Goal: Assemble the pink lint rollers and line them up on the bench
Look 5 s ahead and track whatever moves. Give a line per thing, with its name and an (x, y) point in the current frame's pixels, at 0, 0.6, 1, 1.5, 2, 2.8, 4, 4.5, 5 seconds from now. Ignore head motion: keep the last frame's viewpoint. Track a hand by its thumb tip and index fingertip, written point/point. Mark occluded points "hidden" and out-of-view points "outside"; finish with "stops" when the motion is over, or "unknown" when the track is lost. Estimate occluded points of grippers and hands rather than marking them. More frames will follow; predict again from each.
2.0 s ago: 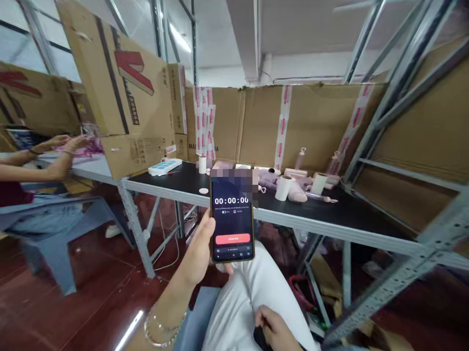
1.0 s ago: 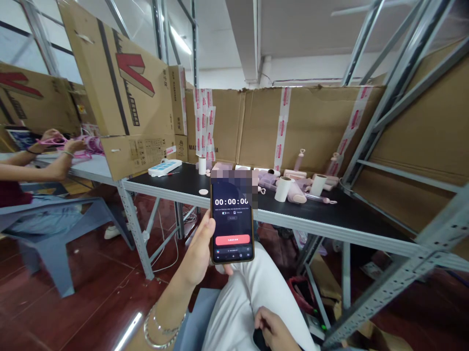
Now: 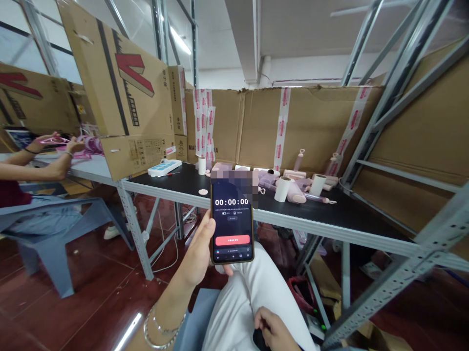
smartphone with timer display: (232, 216) (231, 215) (227, 211) (203, 202) (180, 189) (188, 183) stops
black phone with dark screen: (261, 340) (260, 340) (260, 340) (258, 341) (255, 335) (255, 336) (279, 347) (280, 341) (281, 335)
left hand: (217, 217)/(222, 204) (214, 213)/(221, 201) (216, 209)/(219, 199) (193, 199)/(205, 199) (175, 186)/(177, 190) (169, 185)/(175, 187) (245, 314)/(251, 312) unknown
right hand: (268, 338)/(258, 330) (268, 338)/(258, 329) (268, 339)/(258, 330) (266, 340)/(257, 330) (264, 337)/(257, 329) (264, 338)/(257, 329) (265, 333)/(254, 322) (276, 282)/(270, 277) (302, 198)/(305, 189)

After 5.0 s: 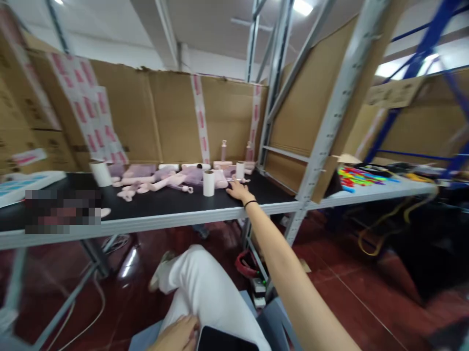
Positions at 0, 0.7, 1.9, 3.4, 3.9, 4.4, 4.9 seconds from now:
pink lint roller with cover: (222, 181) (217, 174) (213, 154) (195, 156) (199, 154) (192, 152) (252, 141)
left hand: (190, 344)/(196, 341) (198, 187)/(201, 179) (211, 198)/(211, 186) (203, 174)/(193, 164) (208, 171)/(196, 164) (201, 166)/(192, 163) (206, 179)/(204, 170)
right hand: (226, 190)/(228, 181) (228, 179)/(226, 178) (225, 168)/(226, 165) (210, 165)/(215, 160) (218, 158)/(216, 152) (204, 164)/(205, 162) (241, 150)/(244, 152)

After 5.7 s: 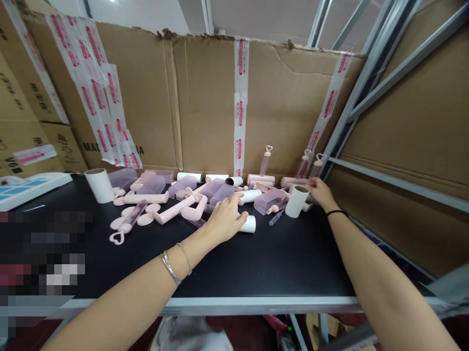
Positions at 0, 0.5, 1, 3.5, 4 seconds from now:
pink lint roller with cover: (311, 181) (302, 175) (307, 185) (302, 183) (301, 185)
left hand: (244, 213)/(243, 197) (245, 216)/(244, 205) (247, 233)/(247, 220) (242, 231)/(244, 216) (243, 235)/(250, 218)
right hand: (304, 187)/(307, 180) (301, 190)/(305, 182) (305, 191)/(305, 188) (296, 207)/(293, 204) (302, 205)/(295, 187)

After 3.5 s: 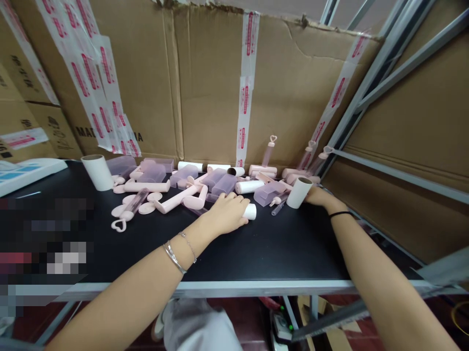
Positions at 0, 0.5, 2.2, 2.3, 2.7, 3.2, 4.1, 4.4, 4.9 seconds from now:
white adhesive paper roll: (247, 211) (250, 214) (257, 187) (254, 189) (260, 185) (283, 171) (264, 182) (253, 184) (218, 190)
pink roller frame with handle: (217, 203) (217, 203) (207, 194) (210, 190) (229, 170) (241, 190) (251, 232) stops
round pink end cap: (69, 258) (69, 258) (69, 258) (69, 258) (69, 258) (69, 258) (118, 227) (136, 215) (195, 184)
left hand: (246, 220)/(248, 206) (247, 224)/(254, 207) (202, 201)/(200, 192) unknown
right hand: (297, 198)/(294, 195) (305, 196)/(298, 178) (250, 199)/(253, 183) (248, 201)/(251, 183) (254, 197)/(259, 180) (276, 185)/(291, 166) (261, 194)/(268, 176) (250, 193)/(254, 174) (222, 202)/(220, 185)

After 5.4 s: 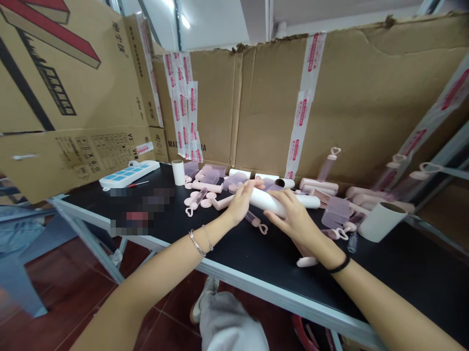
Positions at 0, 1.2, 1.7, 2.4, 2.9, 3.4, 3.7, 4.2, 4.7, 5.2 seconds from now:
white adhesive paper roll: (267, 202) (297, 195) (300, 194) (280, 197) (282, 195) (283, 195) (282, 196) (281, 196) (286, 202) (255, 171)
pink roller frame with handle: (305, 251) (305, 251) (305, 251) (305, 251) (305, 251) (305, 251) (305, 251) (305, 251) (305, 251) (306, 228)
round pink end cap: (251, 194) hidden hidden hidden hidden hidden hidden hidden hidden (257, 183)
round pink end cap: hidden hidden (208, 205) (225, 189) (270, 188) (275, 186) hidden hidden hidden hidden
left hand: (252, 179)/(263, 184) (221, 201)/(219, 199) unknown
right hand: (267, 211)/(265, 195) (297, 187)/(301, 181) (300, 183)/(304, 178) (277, 206)/(276, 185) (279, 205)/(276, 186) (277, 204)/(281, 184) (278, 205)/(279, 185) (277, 207)/(277, 181) (288, 189)/(287, 174) unknown

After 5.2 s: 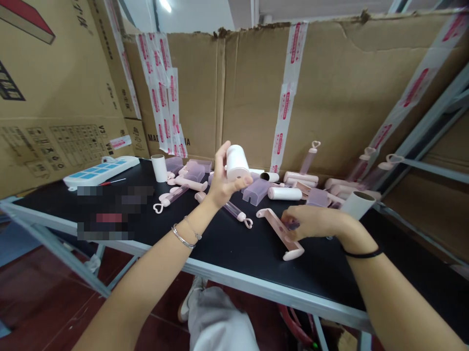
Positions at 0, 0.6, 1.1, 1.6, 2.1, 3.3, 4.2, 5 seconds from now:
white adhesive paper roll: (237, 165) (267, 192) (270, 195) (270, 200) (252, 182) (276, 203) (266, 198) (275, 204)
pink roller frame with handle: (285, 214) (287, 192) (286, 198) (286, 202) (264, 204) (286, 214) (294, 210) (289, 215)
left hand: (253, 183)/(226, 141) (274, 226)/(265, 164) (276, 238)/(274, 168) (283, 243)/(277, 171) (262, 181)/(257, 171) (284, 220)/(282, 193) (280, 211)/(278, 191) (283, 221)/(280, 202)

